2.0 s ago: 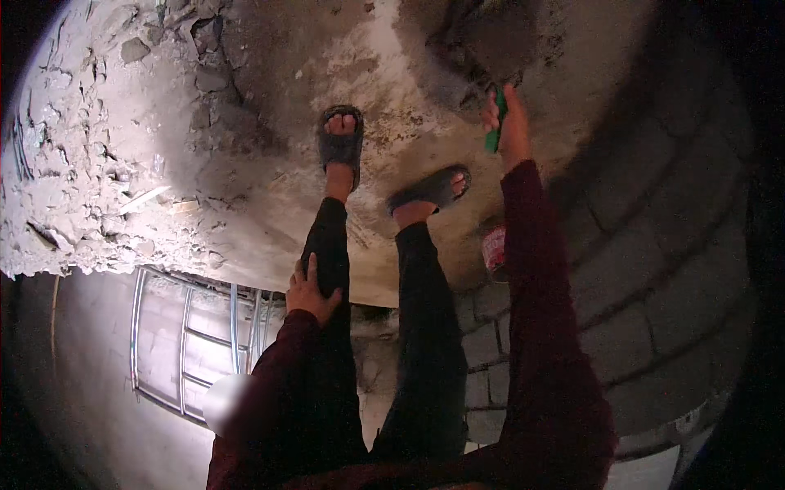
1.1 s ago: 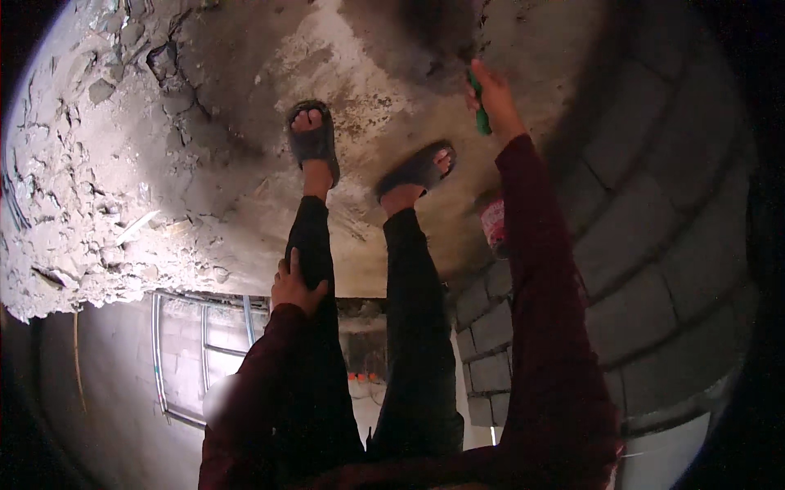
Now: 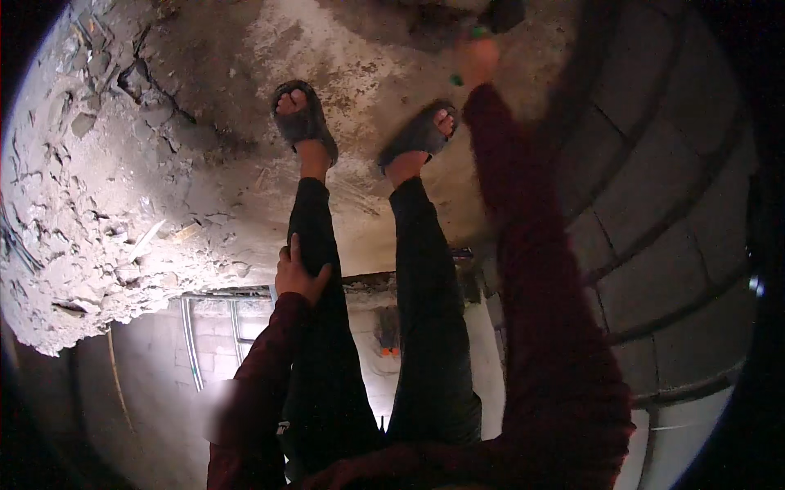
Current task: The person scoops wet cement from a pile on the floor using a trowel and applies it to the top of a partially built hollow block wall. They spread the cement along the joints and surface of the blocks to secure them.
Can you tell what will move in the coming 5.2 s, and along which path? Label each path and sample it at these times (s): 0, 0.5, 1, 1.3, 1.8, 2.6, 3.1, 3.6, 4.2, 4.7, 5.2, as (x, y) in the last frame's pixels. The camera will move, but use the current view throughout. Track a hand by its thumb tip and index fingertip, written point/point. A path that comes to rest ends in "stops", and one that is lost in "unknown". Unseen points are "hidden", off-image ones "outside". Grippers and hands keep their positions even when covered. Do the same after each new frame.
masonry trowel with green handle: (493, 22) (439, 25) (505, 68) (594, 254) (543, 458) (571, 408) (556, 392) (573, 397) (586, 401) (571, 404) (577, 413)
left hand: (328, 270)/(293, 235) (326, 271)/(291, 237) (312, 251)/(286, 227) (267, 248)/(260, 232) (164, 245)/(159, 213) (399, 356)/(393, 350) (405, 320)/(395, 313) (451, 305)/(433, 290) (456, 364)/(448, 354) (491, 370)/(486, 361) (484, 364)/(477, 353)
right hand: (462, 42)/(474, 48) (427, 41)/(426, 43) (490, 90)/(485, 102) (554, 302)/(535, 296) (513, 468)/(506, 469) (552, 416)/(548, 415) (543, 396)/(540, 393) (562, 399)/(558, 397) (582, 406)/(578, 399) (566, 408)/(561, 402) (565, 422)/(559, 415)

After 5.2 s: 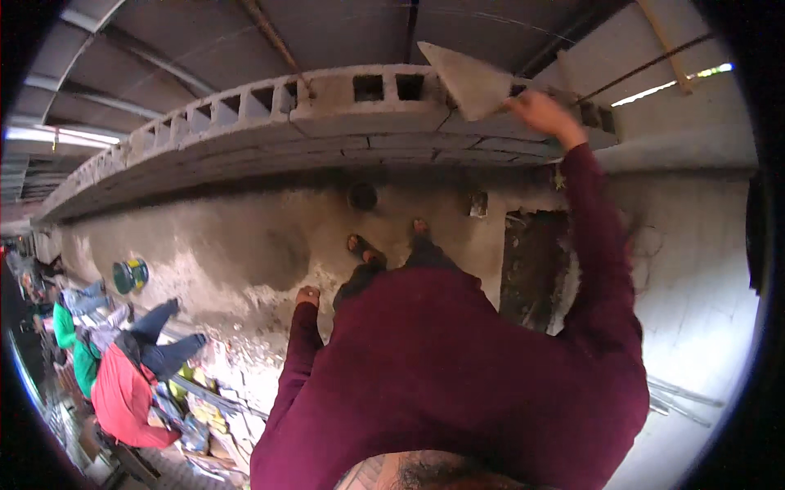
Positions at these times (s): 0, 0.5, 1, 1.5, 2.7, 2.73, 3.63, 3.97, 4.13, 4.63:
masonry trowel with green handle: (481, 89) (495, 77) (484, 70) (494, 62) (484, 102) (480, 98) (330, 168) (277, 210) (258, 222) (306, 173)
left hand: (316, 289)/(313, 291) (319, 310)/(321, 313) (318, 308)/(320, 308) (326, 301)/(327, 300) (354, 320)/(353, 321) (354, 321)/(353, 323) (339, 349)/(341, 349) (359, 352)/(360, 351) (361, 356)/(364, 355) (313, 337)/(311, 336)
right hand: (506, 102)/(517, 108) (532, 77)/(534, 62) (517, 72)/(520, 57) (532, 63)/(526, 50) (488, 105)/(487, 112) (481, 104)/(480, 111) (351, 189)/(345, 172) (291, 220)/(311, 214) (273, 225)/(293, 216) (323, 181)/(331, 169)

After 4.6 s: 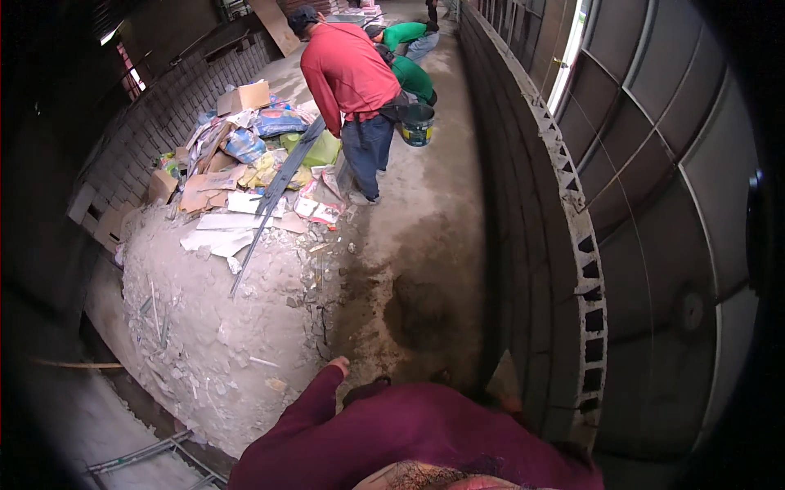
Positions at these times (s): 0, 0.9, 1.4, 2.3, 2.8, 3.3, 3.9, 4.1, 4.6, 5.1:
masonry trowel with green handle: (504, 381) (486, 364) (489, 390) (479, 401) (483, 388) (478, 387) (484, 388) (477, 388) (476, 391) (485, 389)
left hand: (351, 370)/(349, 365) (337, 393)/(337, 393) (321, 396)/(318, 395) (321, 389)/(318, 388) (322, 390)/(322, 389) (320, 386)/(319, 385) (324, 389)/(323, 390) (322, 390)/(318, 390) (324, 391)/(322, 391) (326, 394)/(324, 393)
right hand: (495, 397)/(502, 401) (484, 380)/(490, 388) (481, 411)/(482, 404) (472, 417)/(480, 424) (476, 407)/(485, 415) (476, 404)/(479, 410) (476, 413)/(480, 415) (468, 409)/(480, 411) (473, 407)/(479, 419) (478, 413)/(485, 410)

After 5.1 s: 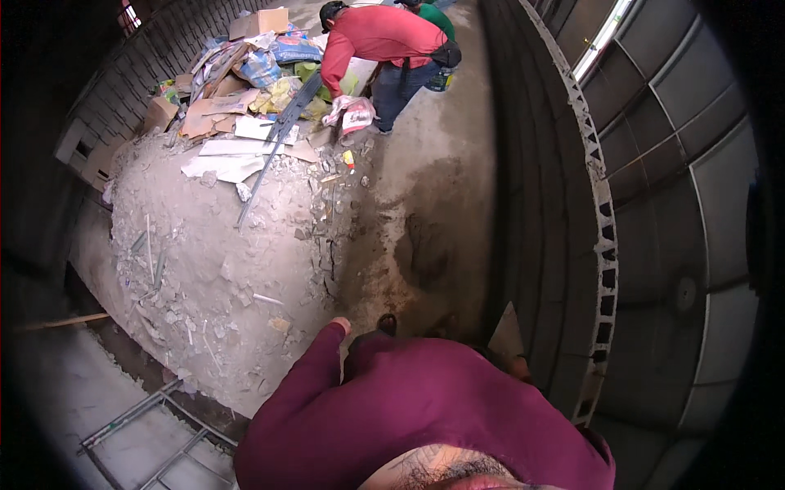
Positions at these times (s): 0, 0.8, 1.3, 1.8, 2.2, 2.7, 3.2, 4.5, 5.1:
masonry trowel with green handle: (507, 337) (502, 343) (495, 345) (503, 344) (498, 338) (488, 347) (494, 340) (467, 317) (450, 270)
left hand: (350, 331)/(348, 330) (351, 332)/(350, 333) (348, 329)/(346, 328) (354, 332)/(352, 332) (344, 329)/(343, 330) (336, 322)/(335, 321) (338, 313)/(337, 310) (389, 347)/(377, 335) (382, 349)/(366, 330)
right hand: (499, 361)/(504, 358) (497, 362)/(499, 371) (488, 363)/(491, 362) (495, 364)/(503, 368) (492, 355)/(495, 362) (475, 367)/(482, 367) (487, 352)/(489, 360) (467, 325)/(467, 331) (448, 273)/(451, 275)

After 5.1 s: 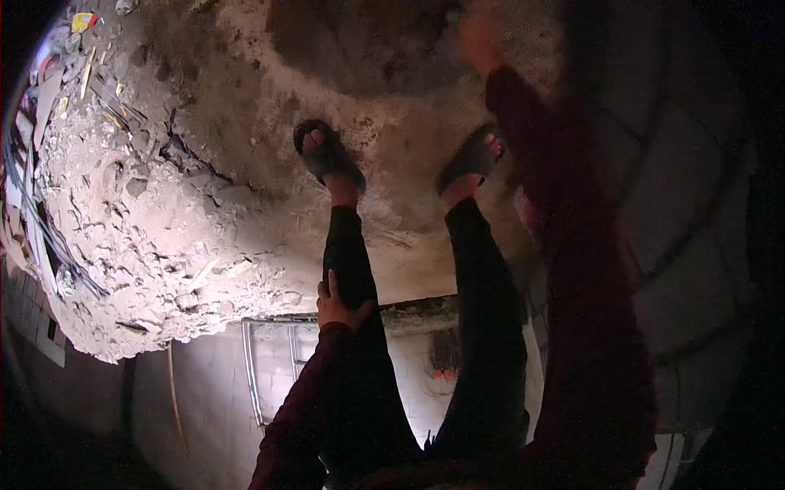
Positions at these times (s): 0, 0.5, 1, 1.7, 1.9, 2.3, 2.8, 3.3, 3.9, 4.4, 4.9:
masonry trowel with green handle: (451, 18) (476, 54) (441, 127) (433, 61) (433, 78) (465, 210) hidden hidden hidden hidden hidden
left hand: (372, 306)/(329, 271) (366, 304)/(327, 267) (368, 305)/(328, 269) (362, 295)/(322, 258) (338, 274)/(315, 248) (264, 274)/(261, 262) (185, 304)/(189, 291) (183, 275)/(179, 258) (333, 344)/(321, 314) (308, 342)/(285, 314) (279, 335)/(264, 301)
right hand: (449, 31)/(457, 28) (452, 94)/(466, 96) (421, 155)/(427, 159) (430, 100)/(439, 114) (428, 132)/(436, 121) (432, 346)/(443, 330) unknown

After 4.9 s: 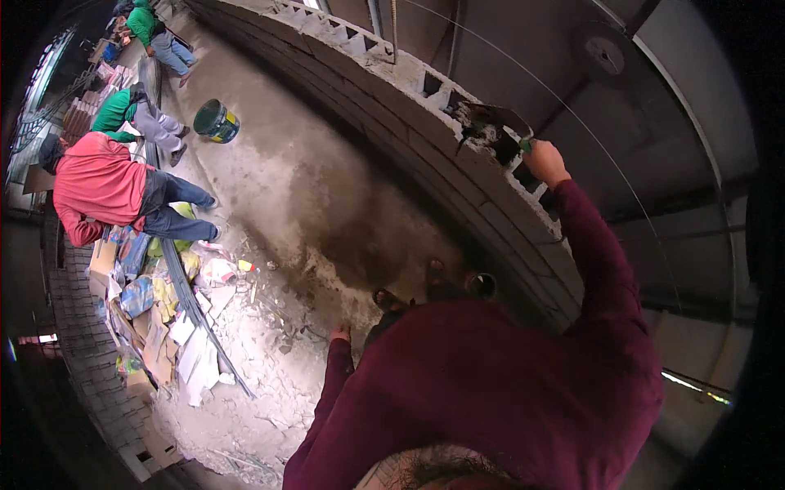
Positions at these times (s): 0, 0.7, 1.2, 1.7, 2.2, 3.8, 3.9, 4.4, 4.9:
masonry trowel with green handle: (509, 126) (523, 162) (498, 127) (447, 131) (472, 137) (478, 143) (486, 127) (495, 119) (490, 119)
left hand: (349, 324)/(347, 325) (334, 332)/(334, 333) (337, 341)/(336, 343) (329, 344)/(329, 345) (327, 329)/(325, 333) (334, 323)/(330, 325) (336, 320)/(330, 322) (336, 337)/(331, 335) (341, 335)/(337, 335)
right hand: (528, 151)/(532, 150) (514, 180)/(512, 187) (483, 151)/(476, 154) (445, 143)/(444, 150) (458, 153)/(454, 158) (490, 141)/(480, 144) (497, 125)/(486, 128) (501, 111)/(500, 115) (513, 114)/(514, 119)

